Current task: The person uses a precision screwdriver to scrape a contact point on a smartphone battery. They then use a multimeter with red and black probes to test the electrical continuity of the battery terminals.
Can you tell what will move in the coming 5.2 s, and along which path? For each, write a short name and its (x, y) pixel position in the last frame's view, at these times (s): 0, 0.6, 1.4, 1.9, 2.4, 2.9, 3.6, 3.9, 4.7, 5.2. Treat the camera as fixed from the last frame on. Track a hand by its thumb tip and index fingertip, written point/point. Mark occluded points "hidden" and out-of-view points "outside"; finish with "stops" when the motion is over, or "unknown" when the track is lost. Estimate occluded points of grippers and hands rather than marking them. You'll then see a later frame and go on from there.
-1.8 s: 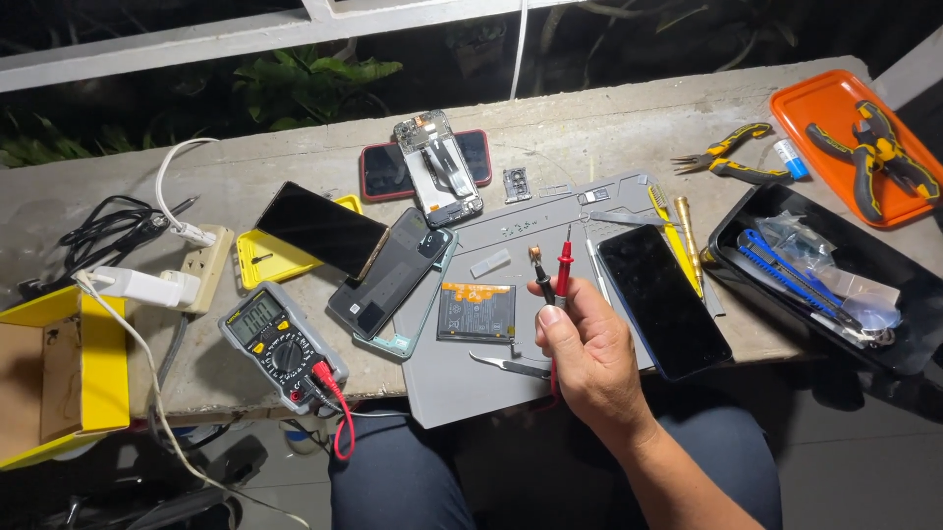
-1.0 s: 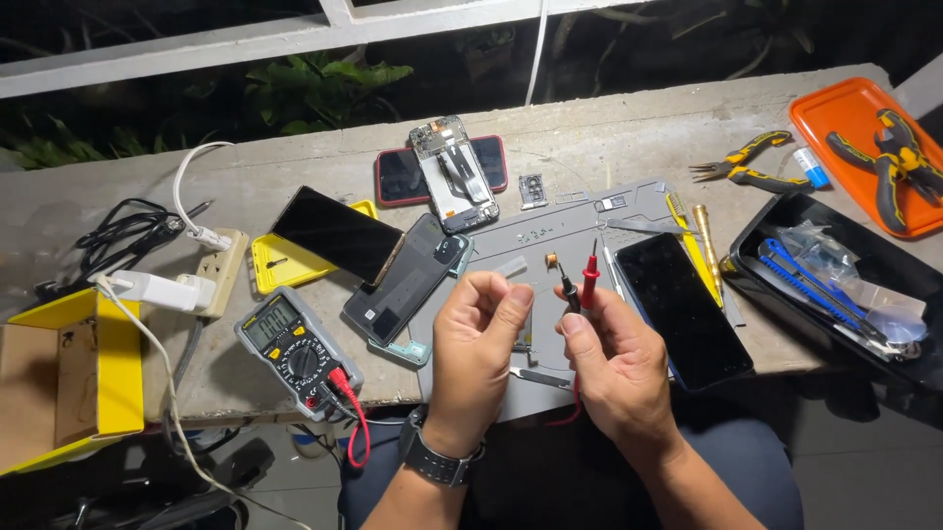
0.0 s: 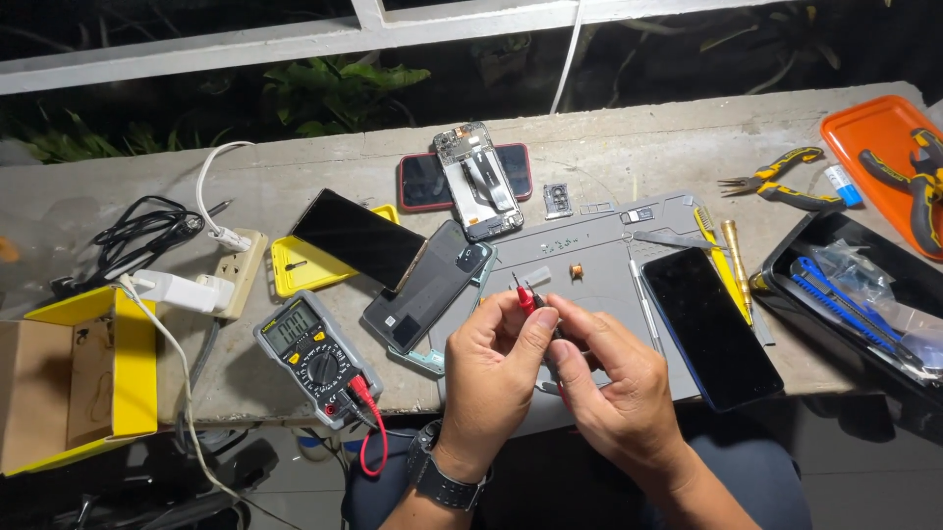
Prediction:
red multimeter probe: (528, 303) (536, 312) (541, 315) (508, 297) (500, 292) (525, 297) (492, 292) (487, 287) (504, 290) (514, 299)
black multimeter probe: (557, 336) (569, 328) (587, 320) (629, 347) (651, 331) (566, 377) (489, 362) (483, 359) (513, 374) (543, 372)
curved metal tweezers: (567, 393) (567, 393) (567, 393) (567, 393) (567, 393) (556, 391) (546, 389) (548, 400) (596, 280) (599, 300)
left hand: (549, 313)/(549, 311) (560, 317)/(562, 309) (564, 318)/(571, 313) (525, 299)/(549, 294) (501, 298)/(500, 269) (540, 306)/(570, 331) (494, 296)/(509, 338) (489, 296)/(506, 336) (518, 305)/(534, 341) (537, 311)/(556, 315)
right hand: (557, 346)/(549, 299) (569, 347)/(568, 302) (594, 344)/(599, 288) (640, 350)/(615, 303) (633, 314)/(606, 318) (541, 360)/(546, 330) (563, 400)/(571, 397) (568, 403)/(578, 406) (601, 287)/(596, 280) (565, 360)/(527, 365)

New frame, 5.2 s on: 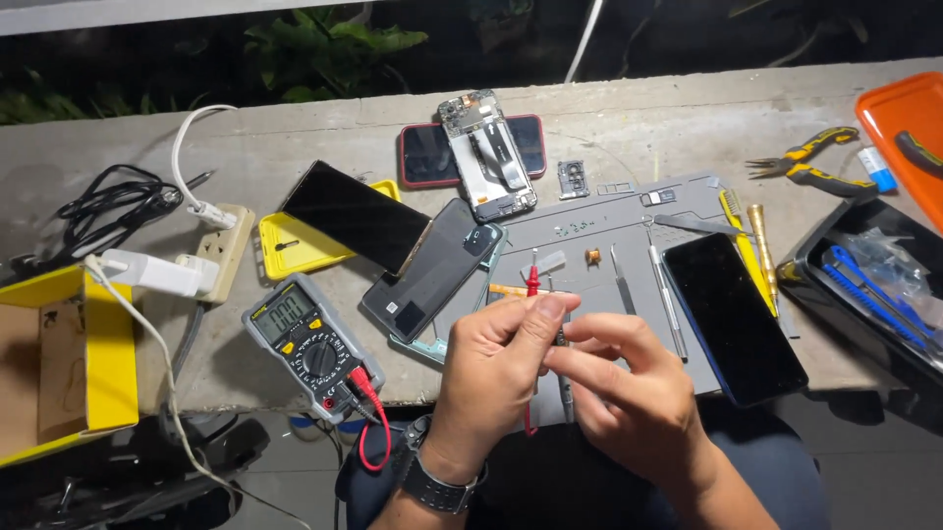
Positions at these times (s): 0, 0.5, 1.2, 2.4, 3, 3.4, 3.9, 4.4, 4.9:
red multimeter probe: (532, 289) (528, 317) (494, 329) (522, 358) stops
black multimeter probe: (563, 368) (681, 332) (660, 351) (631, 379) stops
left hand: (559, 303)/(577, 306) (508, 358)/(567, 289) (518, 317)/(534, 325) (552, 355)/(552, 352) stops
right hand: (586, 354)/(546, 360) (694, 318)/(671, 307) (618, 347)/(614, 330) (599, 373)/(591, 365) (601, 369)/(595, 356) stops

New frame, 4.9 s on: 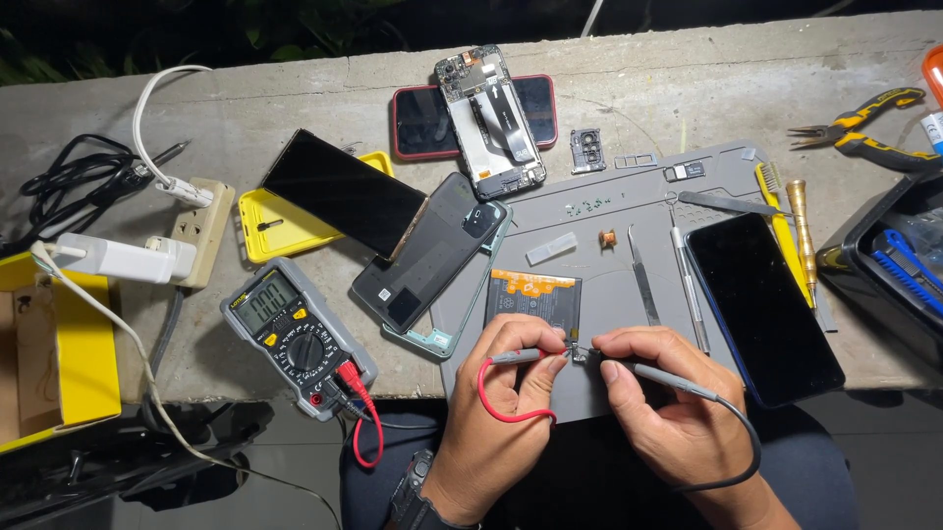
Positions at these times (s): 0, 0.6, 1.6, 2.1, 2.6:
black multimeter probe: (648, 372) (653, 373) (652, 373) (651, 374) (669, 369)
left hand: (555, 351)/(559, 347) (556, 352)/(560, 348) (555, 349)/(558, 347) (554, 345)/(555, 328) (562, 343)/(569, 326)

